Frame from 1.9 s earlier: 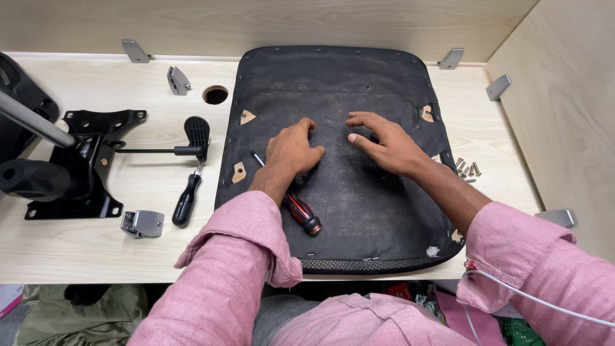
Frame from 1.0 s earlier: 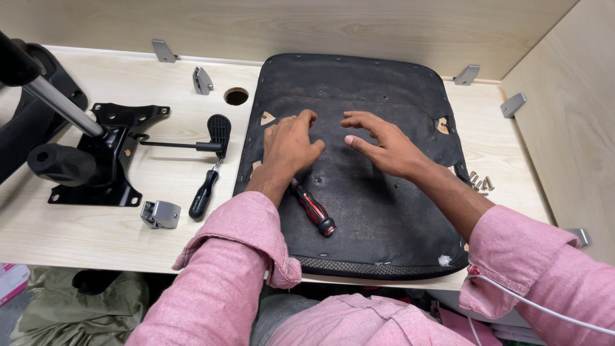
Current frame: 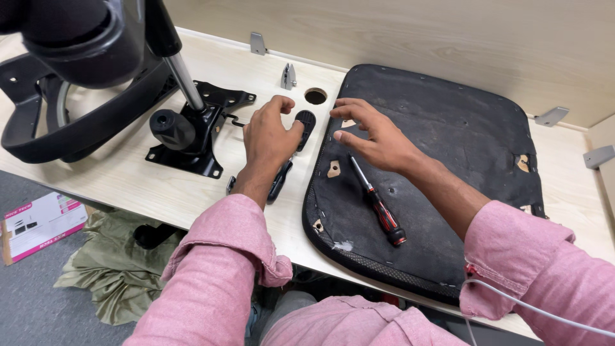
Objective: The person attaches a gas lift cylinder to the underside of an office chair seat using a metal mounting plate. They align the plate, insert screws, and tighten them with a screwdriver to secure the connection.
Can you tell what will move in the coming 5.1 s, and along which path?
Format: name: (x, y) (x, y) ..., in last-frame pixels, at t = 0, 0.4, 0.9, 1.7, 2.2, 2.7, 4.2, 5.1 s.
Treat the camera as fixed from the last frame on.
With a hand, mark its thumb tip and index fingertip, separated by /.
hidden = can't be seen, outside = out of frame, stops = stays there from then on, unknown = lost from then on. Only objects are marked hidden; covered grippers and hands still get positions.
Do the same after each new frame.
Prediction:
gas lift cylinder with black mounting plate and chair base: (200, 111) (200, 111) (207, 111) (201, 107) (187, 92) (184, 93) (192, 88) (253, 82)
left hand: (298, 123)/(290, 105) (254, 122)/(242, 101) (228, 95)/(212, 87) (218, 87)/(192, 77) (190, 73)/(158, 57) (184, 45)/(163, 49) (176, 34)/(168, 35) (248, 12)/(238, 7)
right hand: (337, 136)/(333, 116) (304, 126)/(301, 106) (292, 112)/(283, 92) (297, 120)/(279, 105) (298, 114)/(284, 101) (305, 112)/(290, 100) (304, 114)/(296, 96) (322, 126)/(329, 127)

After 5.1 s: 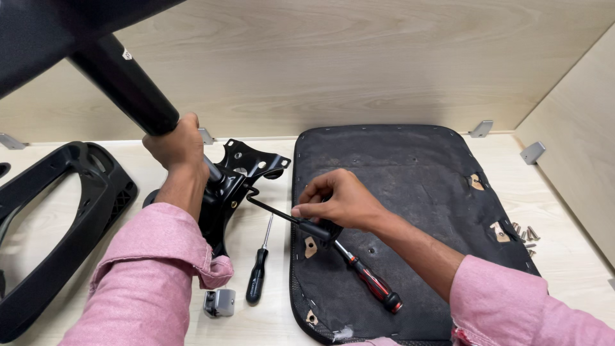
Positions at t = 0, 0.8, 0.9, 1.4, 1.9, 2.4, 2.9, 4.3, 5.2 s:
gas lift cylinder with black mounting plate and chair base: (213, 175) (311, 175) (322, 175) (366, 174) (389, 162) (392, 158) (384, 156) (395, 162) (407, 165)
left hand: (194, 122)/(184, 124) (317, 119)/(309, 121) (330, 120)/(317, 121) (390, 122)/(379, 124) (424, 112)/(412, 117) (423, 113)/(412, 117) (420, 112)/(416, 119) (394, 190)/(379, 155) (368, 195)/(384, 145)
right hand: (299, 212)/(306, 208) (409, 203)/(415, 221) (422, 203)/(428, 220) (476, 212)/(478, 231) (493, 197)/(492, 214) (488, 200)/(488, 217) (468, 222)/(468, 223) (469, 247)/(465, 235) (433, 261)/(440, 256)

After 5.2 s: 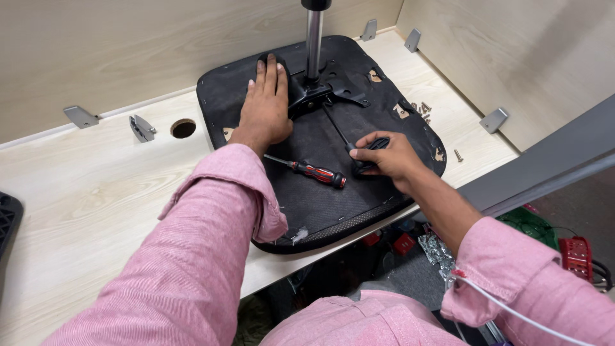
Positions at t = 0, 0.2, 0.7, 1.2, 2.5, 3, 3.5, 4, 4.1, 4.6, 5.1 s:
gas lift cylinder with black mounting plate and chair base: (312, 81) (310, 86) (321, 81) (321, 81) (324, 78) (321, 81) (316, 81) (305, 84) (308, 86) (316, 90) (323, 96)
red and black screwdriver: (313, 171) (313, 171) (313, 171) (303, 192) (304, 174) stops
left hand: (283, 119)/(278, 63) (276, 118)/(274, 62) (313, 125)/(285, 89) (303, 163)/(288, 132) (310, 132)/(302, 119) (283, 130)/(284, 115) (258, 124)/(265, 109) (239, 103)/(242, 105) (240, 104)/(243, 105) (243, 114)/(244, 105) (319, 136)/(300, 123)
right hand: (353, 155)/(357, 148) (339, 161)/(347, 161) (358, 126)/(353, 146) (348, 58)/(355, 32) (320, 19)/outside (317, 27)/outside (314, 25)/outside (307, 32)/(303, 23) (302, 30)/(295, 35) (313, 37)/(313, 26) (343, 84)/(348, 69)

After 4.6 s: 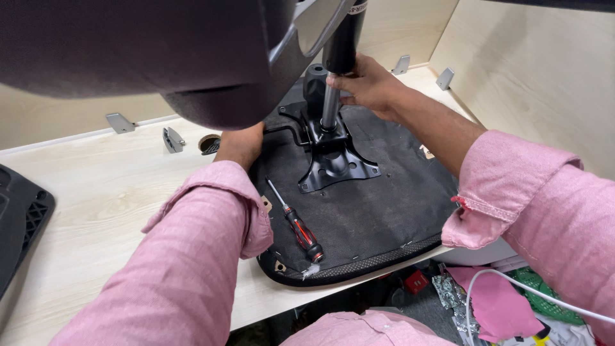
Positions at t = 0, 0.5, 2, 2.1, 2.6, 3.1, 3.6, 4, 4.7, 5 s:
gas lift cylinder with black mounting plate and chair base: (328, 127) (335, 131) (336, 130) (334, 129) (336, 130) stops
left hand: (253, 143)/(256, 134) (326, 172)/(309, 157) (318, 176)/(317, 166) (317, 177)/(317, 166) (314, 180)/(318, 168) (316, 181)/(320, 168) (316, 180)/(320, 167) (316, 181)/(320, 168) (302, 184)/(309, 174) (310, 192)/(309, 183)
right hand: (328, 81)/(330, 69) (355, 126)/(361, 110) (371, 160)/(375, 163) (372, 160)/(375, 163) (377, 164)/(380, 165) (377, 165)/(379, 164) (377, 164)/(376, 162) (378, 165)/(379, 164) (387, 149)/(378, 148) (392, 159)/(386, 156)

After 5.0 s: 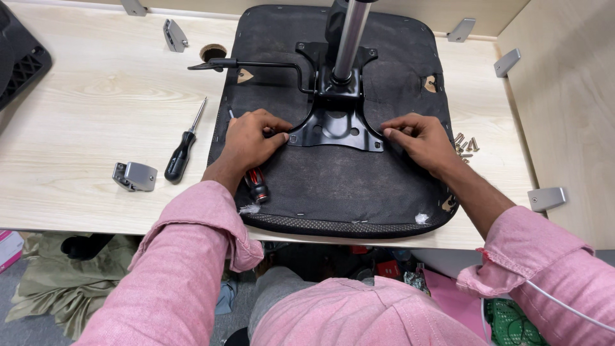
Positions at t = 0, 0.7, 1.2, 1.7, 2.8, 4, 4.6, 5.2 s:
left hand: (286, 139)/(289, 129) (293, 148)/(293, 130) stops

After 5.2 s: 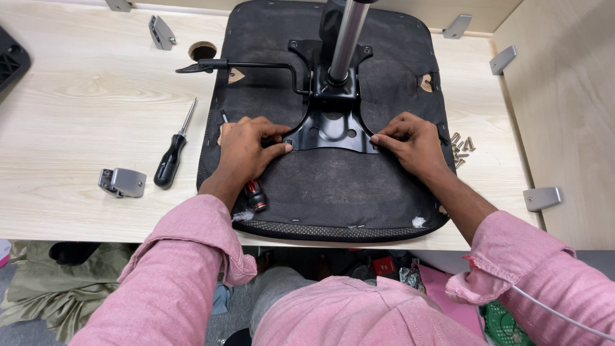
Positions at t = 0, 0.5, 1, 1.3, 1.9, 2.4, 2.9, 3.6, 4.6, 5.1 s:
small metal screw: hidden hidden hidden hidden hidden (456, 152) (466, 125) (377, 142) (285, 143) (283, 145)
left hand: (290, 151)/(288, 134) (289, 150)/(289, 133) (290, 153)/(278, 116) (279, 136)/(274, 113) (276, 133)/(272, 117) (273, 138)/(274, 125) (273, 138)/(274, 126) (274, 138)/(274, 130) (286, 155)/(282, 139) (285, 153)/(283, 139)
right hand: (376, 140)/(378, 140) (377, 140)/(380, 139) (398, 126)/(393, 115) (421, 134)/(408, 118) (459, 114)/(458, 114) (453, 161)/(455, 154) (466, 129)/(468, 129) (383, 145)/(377, 136) (293, 138)/(288, 133) (292, 143)/(285, 138)

